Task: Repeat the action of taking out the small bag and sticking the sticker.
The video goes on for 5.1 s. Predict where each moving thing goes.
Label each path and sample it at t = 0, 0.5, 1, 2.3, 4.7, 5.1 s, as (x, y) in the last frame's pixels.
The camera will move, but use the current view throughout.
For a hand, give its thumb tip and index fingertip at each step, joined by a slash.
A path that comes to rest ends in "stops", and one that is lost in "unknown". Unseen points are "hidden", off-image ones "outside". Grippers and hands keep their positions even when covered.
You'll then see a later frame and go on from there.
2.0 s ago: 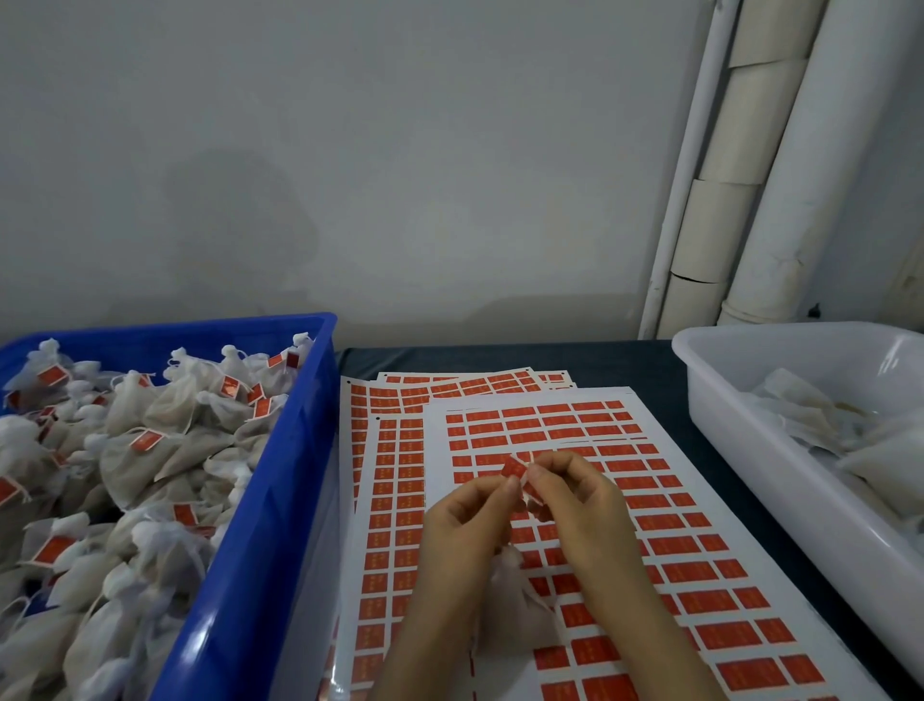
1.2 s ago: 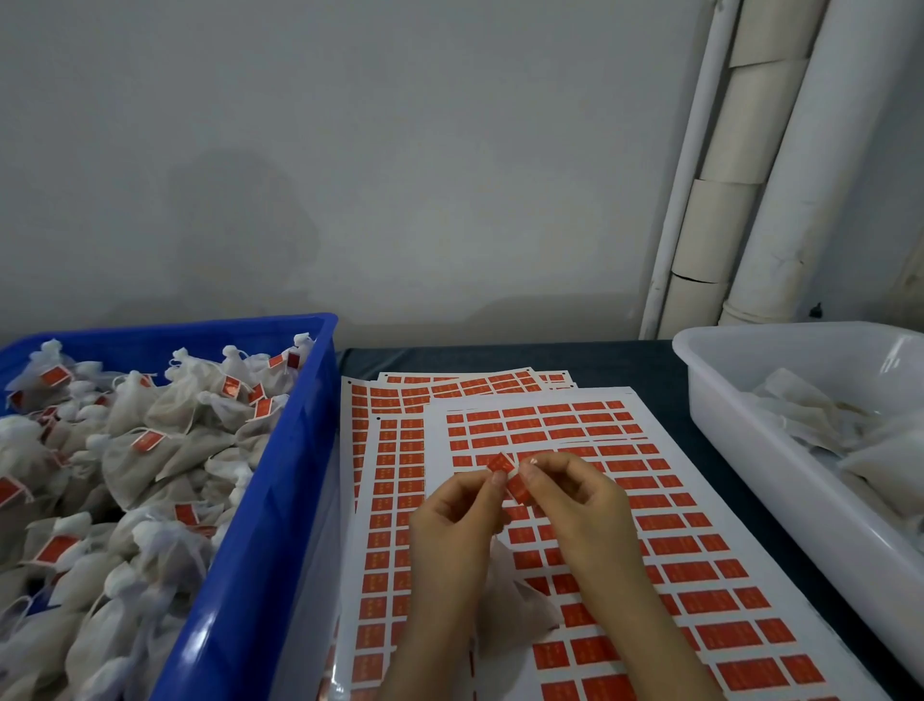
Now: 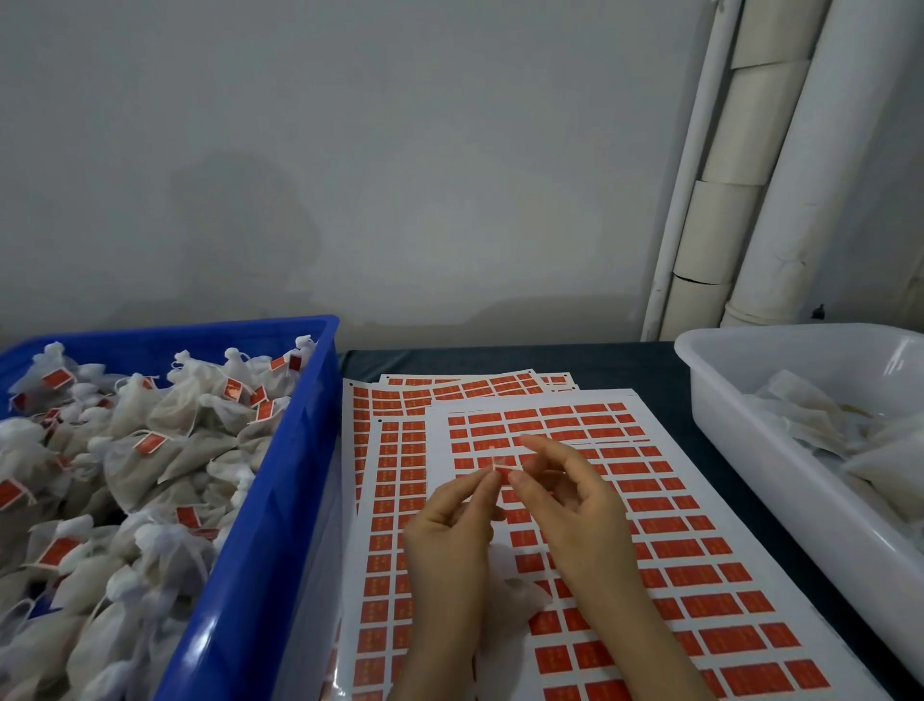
small white drawstring bag: (511, 607) (510, 604) (509, 604) (508, 604) hidden (211, 513)
red sticker: (502, 474) (503, 470) (504, 470) (500, 485) hidden (189, 510)
right hand: (509, 469)/(521, 449) (512, 472)/(536, 453) (512, 470)/(543, 453) (503, 478)/(506, 481) unknown

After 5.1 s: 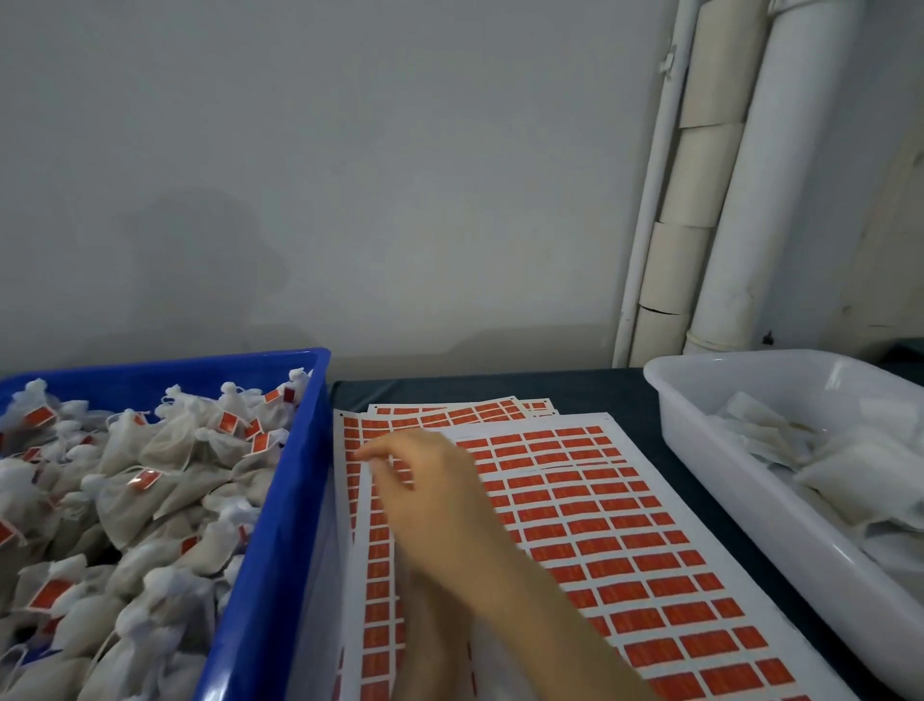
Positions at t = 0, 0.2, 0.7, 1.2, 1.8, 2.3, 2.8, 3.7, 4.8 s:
small white drawstring bag: hidden hidden hidden hidden (789, 456) (591, 483) (522, 520) (507, 559) (524, 542)

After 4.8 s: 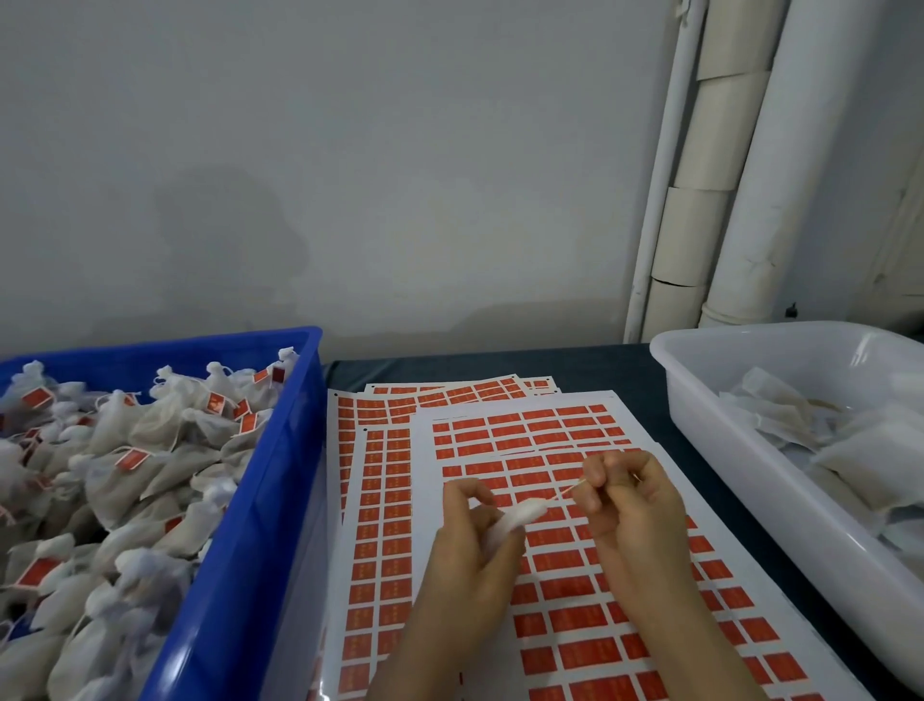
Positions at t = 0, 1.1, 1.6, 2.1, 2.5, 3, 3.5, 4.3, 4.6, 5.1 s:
small white drawstring bag: (510, 526) (480, 530) (469, 511) (486, 535) (486, 536) (479, 526) (486, 529) (485, 547) (484, 527) (481, 522)
left hand: (532, 512)/(513, 485) (508, 494)/(495, 495) (470, 489)/(481, 489) (501, 522)/(496, 521) (480, 506)/(474, 491) (470, 502)/(480, 500) (484, 498)/(491, 505) (457, 503)/(476, 532) (464, 497)/(481, 524) (464, 479)/(483, 478)
right hand: (596, 454)/(585, 464) (487, 537)/(474, 530) (498, 522)/(495, 521) (490, 544)/(496, 557) (492, 542)/(503, 553) (495, 553)/(496, 550) (505, 509)/(507, 521) (487, 557)/(474, 556) (465, 580)/(473, 563) (492, 517)/(495, 527)

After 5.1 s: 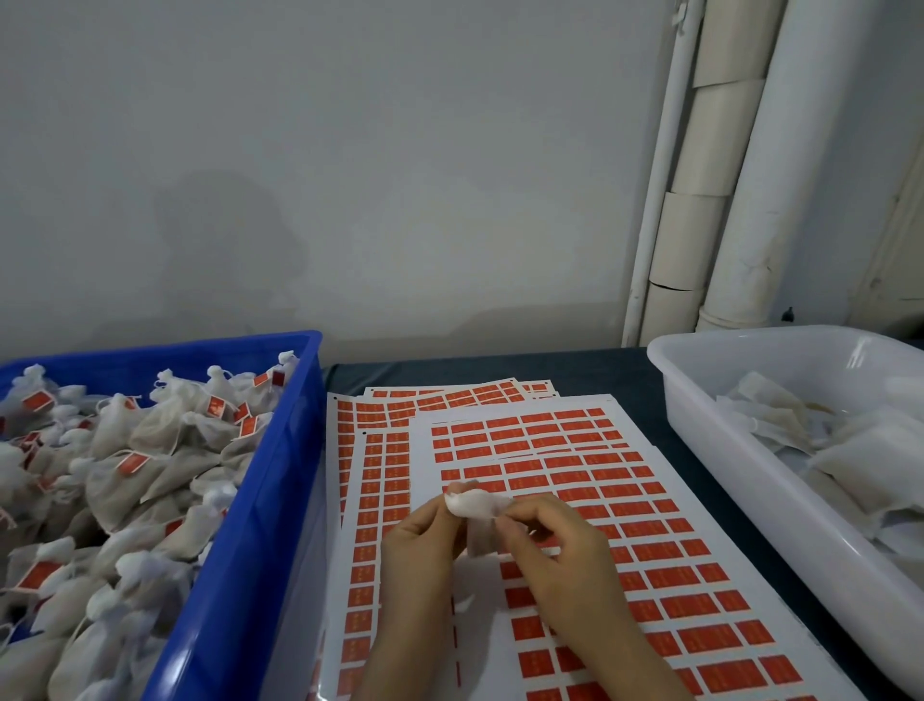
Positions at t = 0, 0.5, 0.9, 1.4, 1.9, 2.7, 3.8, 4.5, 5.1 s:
small white drawstring bag: (479, 525) (512, 569) (507, 569) (498, 561) (510, 590) (521, 561) (477, 601) (483, 607) (478, 590)
left hand: (462, 482)/(481, 481) (495, 509)/(525, 537) (499, 513)/(522, 524) (482, 490)/(498, 499) (503, 505)/(532, 513) (556, 557)/(542, 501) (443, 506)/(439, 507) (449, 509)/(442, 504) (442, 503)/(438, 491)
right hand: (490, 520)/(493, 529) (509, 512)/(504, 509) (523, 503)/(500, 490) (501, 513)/(500, 523) (515, 498)/(506, 514) (599, 477)/(593, 483) (469, 547)/(504, 476) (479, 558)/(509, 487) (487, 548)/(510, 490)

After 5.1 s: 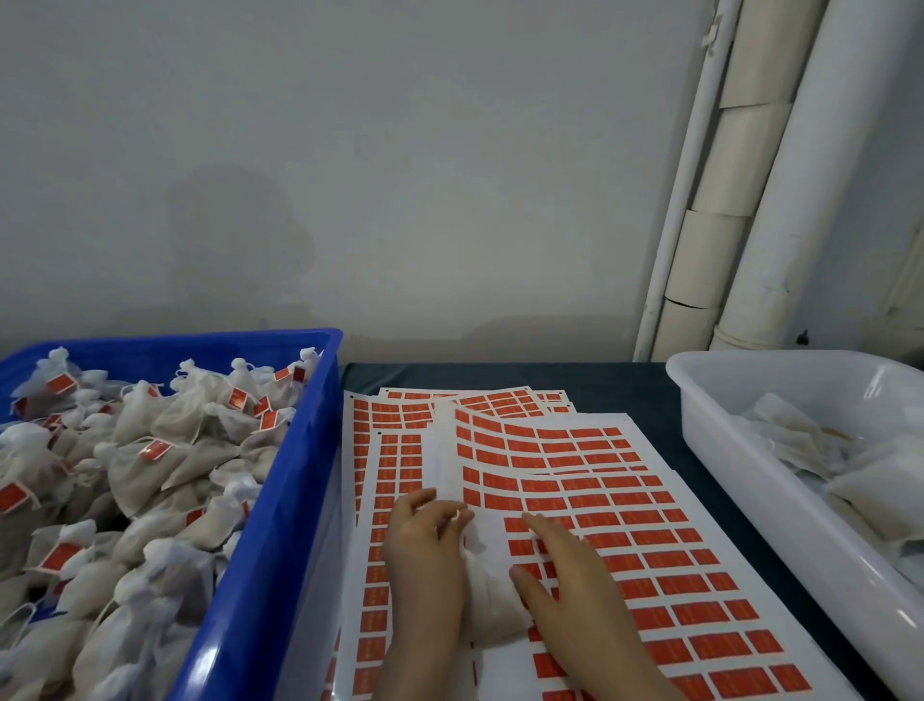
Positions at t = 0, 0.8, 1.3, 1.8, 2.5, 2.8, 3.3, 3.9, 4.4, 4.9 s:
small white drawstring bag: (492, 597) (488, 592) (484, 584) (486, 583) (487, 580) (485, 582) (484, 580) (494, 603) (496, 607) (498, 611)
sheet of red stickers: (628, 590) (601, 568) (622, 544) (625, 540) (625, 541) (623, 564) (621, 573) stops
red sticker: hidden hidden hidden hidden (492, 486) (502, 473) (553, 450) (531, 464) (477, 486) (478, 488)
left hand: (459, 508)/(455, 496) (457, 493)/(468, 497) (452, 481)/(458, 484) (458, 480)/(464, 482) (460, 482)/(461, 480) (452, 474)/(454, 474) (458, 483)/(451, 462) (477, 477)/(480, 475) stops
right hand: (503, 556)/(526, 499) (489, 461)/(499, 436) (453, 492)/(467, 463) (470, 482)/(471, 463) (472, 478)/(470, 462) (490, 473)/(489, 467) (568, 441)/(549, 460) (546, 450)/(531, 447) (482, 473)/(483, 436) (477, 473)/(492, 430)

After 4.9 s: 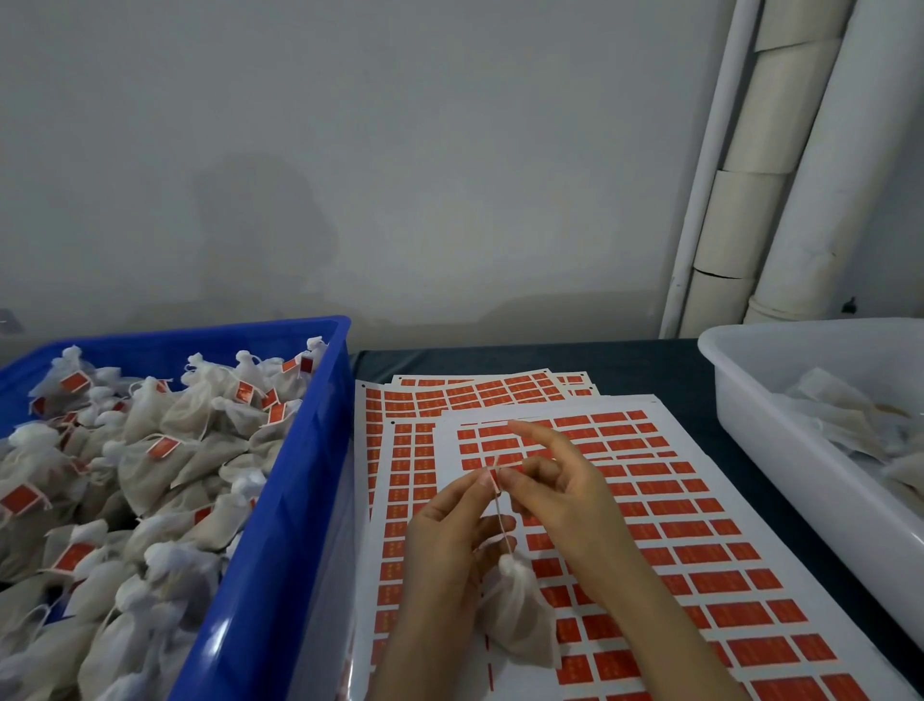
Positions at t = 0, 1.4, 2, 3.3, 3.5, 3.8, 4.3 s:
small white drawstring bag: (518, 613) (515, 599) (514, 595) stops
left hand: (487, 470)/(493, 467) (495, 477)/(486, 459) (504, 481)/(499, 464) (476, 467)/(477, 454) (476, 463)/(488, 465) (472, 472)/(484, 468) (471, 468)/(472, 463)
right hand: (492, 466)/(506, 419) (507, 459)/(507, 463) (510, 455)/(511, 458) (498, 466)/(520, 434) (498, 464)/(523, 435) (491, 464)/(501, 443) (496, 467)/(497, 467)

